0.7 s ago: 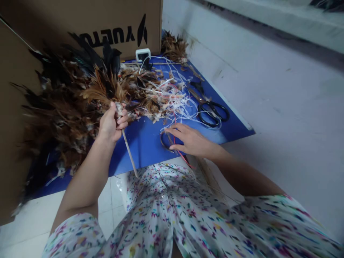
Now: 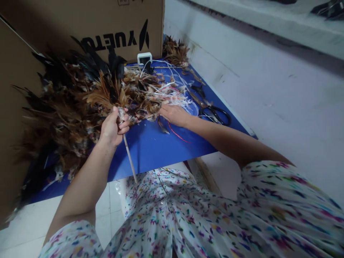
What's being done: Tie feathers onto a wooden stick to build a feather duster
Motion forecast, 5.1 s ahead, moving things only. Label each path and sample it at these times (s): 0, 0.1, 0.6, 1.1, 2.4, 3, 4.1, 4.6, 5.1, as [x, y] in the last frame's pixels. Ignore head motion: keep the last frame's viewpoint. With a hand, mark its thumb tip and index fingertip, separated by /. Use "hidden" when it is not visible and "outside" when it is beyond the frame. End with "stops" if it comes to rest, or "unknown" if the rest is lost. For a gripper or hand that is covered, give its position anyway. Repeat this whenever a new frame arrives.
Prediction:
feather duster on a wooden stick: [119, 108] [120, 108] [122, 107] [121, 107] [135, 113] [137, 114] hidden hidden hidden
small brown feather tuft: hidden hidden hidden [149, 91] [140, 109] [141, 110] hidden hidden hidden
small brown feather tuft: hidden hidden hidden hidden hidden hidden hidden [73, 134] [82, 125]
left hand: [117, 103]/[126, 110] [118, 103]/[127, 111] [119, 103]/[131, 109] [119, 106]/[130, 108] [139, 117]/[139, 121] [143, 118]/[144, 121] unknown
right hand: [161, 113]/[161, 114] [161, 108]/[160, 109] [163, 87]/[158, 88] [154, 93]/[152, 94] [135, 120]/[141, 120] [136, 120]/[142, 120] [104, 129]/[102, 135] unknown

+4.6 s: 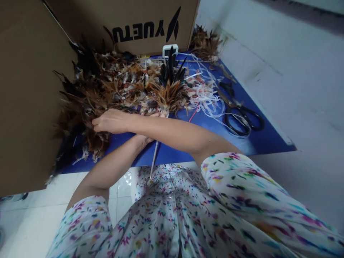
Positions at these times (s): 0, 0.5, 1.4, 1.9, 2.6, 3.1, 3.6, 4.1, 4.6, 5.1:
small brown feather tuft: [95, 120] [103, 113] [167, 105] [167, 106] [166, 101] hidden hidden hidden hidden hidden

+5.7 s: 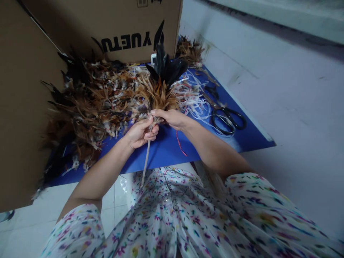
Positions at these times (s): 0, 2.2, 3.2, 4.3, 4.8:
small brown feather tuft: hidden [86, 130] [151, 107] [150, 106] hidden
right hand: [149, 112]/[154, 120] [93, 126]/[91, 129] [161, 116]/[156, 120] [159, 100]/[158, 99] [144, 114]/[149, 122]

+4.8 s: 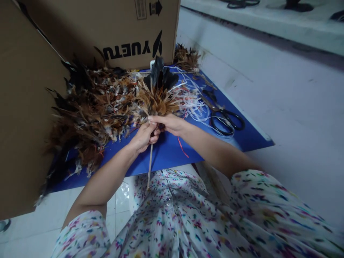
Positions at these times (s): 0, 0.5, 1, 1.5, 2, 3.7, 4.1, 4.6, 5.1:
small brown feather tuft: hidden hidden hidden hidden hidden [86, 124] [142, 109] [150, 110] [150, 111]
left hand: [161, 119]/[156, 128] [161, 121]/[158, 129] [152, 115]/[162, 124] [155, 115]/[159, 127] [157, 116]/[153, 127] [151, 121]/[147, 123] [151, 117]/[149, 123] [155, 121]/[154, 124] [155, 119]/[158, 124]
right hand: [146, 118]/[151, 124] [147, 111]/[148, 120] [147, 109]/[145, 121] [147, 111]/[144, 121] [146, 112]/[145, 123] [102, 125]/[93, 125] [143, 110]/[145, 109] [156, 117]/[153, 117] [157, 117]/[153, 117]

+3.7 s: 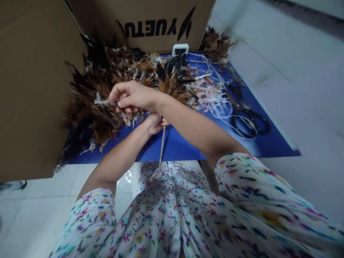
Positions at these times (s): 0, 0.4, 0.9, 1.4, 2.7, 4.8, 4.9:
feather duster on a wooden stick: [168, 100] [169, 105] [172, 107] [172, 108] [175, 108] [172, 105] [172, 104]
small brown feather tuft: [105, 102] [166, 93] [171, 97] [170, 98] [172, 97] hidden hidden
left hand: [168, 110]/[165, 111] [169, 105]/[167, 112] [173, 111]/[172, 113] [174, 108]/[176, 114] [181, 115]/[181, 115] [174, 115]/[170, 115] [175, 115]/[170, 116]
right hand: [121, 106]/[112, 104] [167, 95]/[168, 95] [176, 106]/[173, 106] [176, 106]/[172, 106] [175, 106]/[173, 104] [105, 95]/[109, 94] [111, 94]/[116, 92]

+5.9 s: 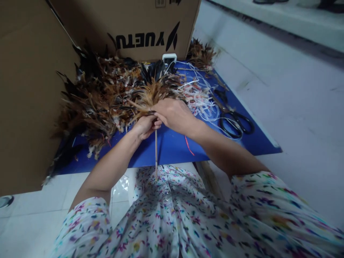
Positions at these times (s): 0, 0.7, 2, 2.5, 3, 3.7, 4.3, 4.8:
small brown feather tuft: [148, 109] [154, 98] [152, 100] [152, 101] hidden hidden hidden hidden
left hand: [161, 116]/[156, 117] [166, 114]/[160, 116] [162, 120]/[156, 119] [163, 118]/[158, 121] [166, 118]/[160, 117] [162, 113]/[165, 114] [167, 115]/[159, 117] [166, 112]/[161, 115]
right hand: [158, 114]/[153, 114] [153, 104]/[158, 106] [154, 113]/[155, 111] unknown

